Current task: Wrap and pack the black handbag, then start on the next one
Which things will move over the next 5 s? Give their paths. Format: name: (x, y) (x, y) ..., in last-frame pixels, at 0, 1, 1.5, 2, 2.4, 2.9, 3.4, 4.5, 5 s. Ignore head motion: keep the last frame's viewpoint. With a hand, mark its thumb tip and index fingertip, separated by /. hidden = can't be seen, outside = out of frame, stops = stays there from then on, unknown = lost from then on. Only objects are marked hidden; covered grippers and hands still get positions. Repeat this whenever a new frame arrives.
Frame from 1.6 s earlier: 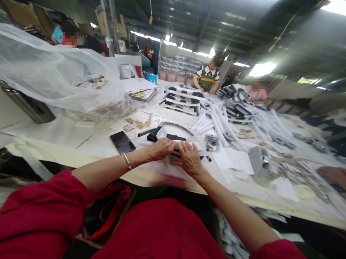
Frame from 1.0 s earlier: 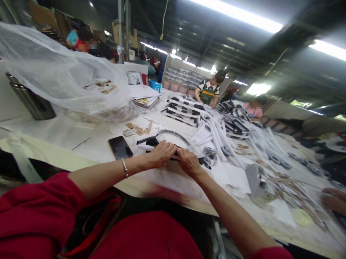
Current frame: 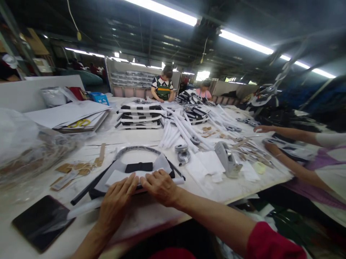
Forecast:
black handbag with white foam padding: (135, 175) (134, 174) (135, 173) (135, 174) (135, 176) (134, 176) (133, 172) (127, 164) (129, 164)
coiled strap in white wrapping: (182, 154) (182, 153) (198, 140) stops
translucent white wrapping strip: hidden (199, 174) (199, 174) (197, 176) (195, 172) (197, 178) (195, 202) (158, 201) (151, 205)
white foam tube: (127, 193) (132, 192) (132, 191) (131, 193) (131, 194) (131, 196) (130, 183) (122, 177) (124, 175)
left hand: (129, 190)/(138, 179) (127, 191)/(137, 180) (128, 191)/(138, 177) (128, 192)/(138, 177) (127, 193)/(139, 179) (126, 196)/(138, 181) (119, 187)/(123, 174) (115, 182)/(109, 171) (114, 182)/(108, 173)
right hand: (145, 184)/(141, 179) (186, 151)/(184, 142) (198, 141)/(201, 135) (194, 178)/(193, 174) (193, 168)/(196, 172) (196, 176)/(198, 179) (183, 187)/(186, 190) (198, 146)/(196, 147) (148, 181)/(150, 168)

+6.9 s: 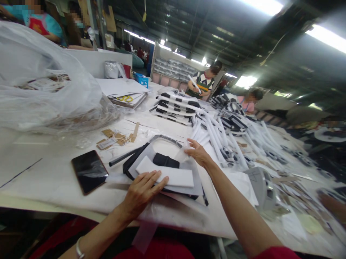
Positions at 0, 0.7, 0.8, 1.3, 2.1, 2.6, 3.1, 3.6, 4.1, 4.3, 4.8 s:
translucent white wrapping strip: (183, 153) (177, 176) (178, 180) (180, 188) (169, 219) (175, 240) (177, 223) stops
white foam tube: (157, 191) (157, 192) (157, 195) (155, 197) (156, 200) (157, 197) (158, 198) (158, 197) (158, 199) stops
left hand: (155, 185)/(167, 179) (156, 185)/(166, 179) (156, 186)/(166, 179) (164, 192)/(177, 183) (164, 194)/(178, 190) (167, 194)/(178, 190) (168, 197)/(179, 192) (168, 197)/(175, 195) (165, 194)/(175, 186) (167, 194)/(176, 189) (167, 194)/(175, 192)
right hand: (186, 151)/(186, 141) (178, 191)/(173, 174) (176, 193)/(170, 180) (172, 198)/(167, 195) (166, 227)/(159, 223) (183, 242)/(170, 241) (184, 206)/(180, 195) (184, 205)/(180, 198) (179, 201)/(177, 194) (180, 200)/(177, 199) (181, 203)/(177, 203)

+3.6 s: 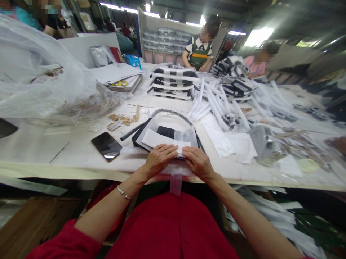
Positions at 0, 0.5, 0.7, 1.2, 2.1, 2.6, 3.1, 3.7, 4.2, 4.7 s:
translucent white wrapping strip: (177, 165) (177, 165) (176, 165) (177, 164) (176, 169) (178, 156) (178, 141) (178, 139) (180, 139) (181, 137)
white foam tube: (163, 156) (163, 157) (163, 157) (164, 158) (163, 156) (162, 155) (158, 151) (158, 153) (162, 155) (158, 155)
left hand: (172, 156)/(177, 154) (169, 154)/(177, 147) (170, 153)/(177, 149) (170, 154)/(177, 151) (175, 154)/(178, 152) (172, 155)/(178, 152) (176, 149)/(176, 150) (178, 150)/(180, 151) (180, 156)/(184, 150) (181, 157)/(186, 150)
right hand: (185, 158)/(181, 154) (180, 156)/(178, 152) (180, 155)/(178, 155) (182, 157)/(179, 157) (180, 180)/(173, 176) (181, 156)/(175, 158) (178, 143)/(179, 146) (179, 143)/(181, 144) (202, 130)/(203, 127) (278, 143)/(280, 147)

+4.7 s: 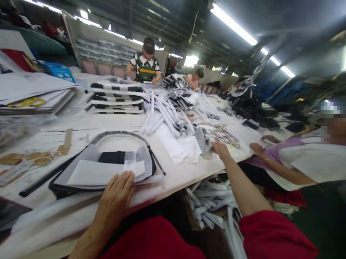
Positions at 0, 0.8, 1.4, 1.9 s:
white foam tube: (97, 199) (97, 199) (106, 196) (104, 198)
right hand: (212, 141)/(213, 143) (213, 154)/(218, 156) (130, 171)/(128, 168) (128, 146)/(122, 141)

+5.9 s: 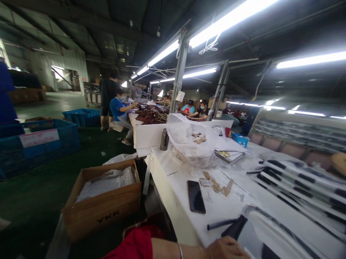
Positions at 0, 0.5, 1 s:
black handbag with white foam padding: hidden (266, 245) outside

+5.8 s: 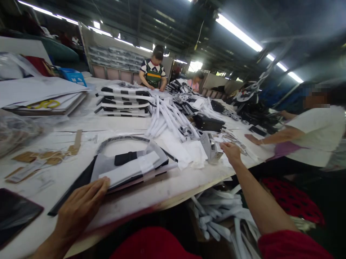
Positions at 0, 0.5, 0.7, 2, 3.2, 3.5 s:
translucent white wrapping strip: (146, 163) (139, 159) (138, 161) (143, 165) (146, 167) (147, 167)
white foam tube: (132, 181) (133, 181) (135, 184) (130, 191) (132, 193) (134, 193)
left hand: (97, 194)/(110, 182) (93, 194)/(106, 179) (93, 194)/(106, 182) (137, 185)/(143, 172) (142, 183)/(150, 178) (140, 184)/(151, 178)
right hand: (221, 141)/(221, 145) (186, 155)/(187, 156) (183, 157)/(183, 157) (148, 180)/(144, 178) (155, 186)/(150, 187) (143, 210)/(139, 203)

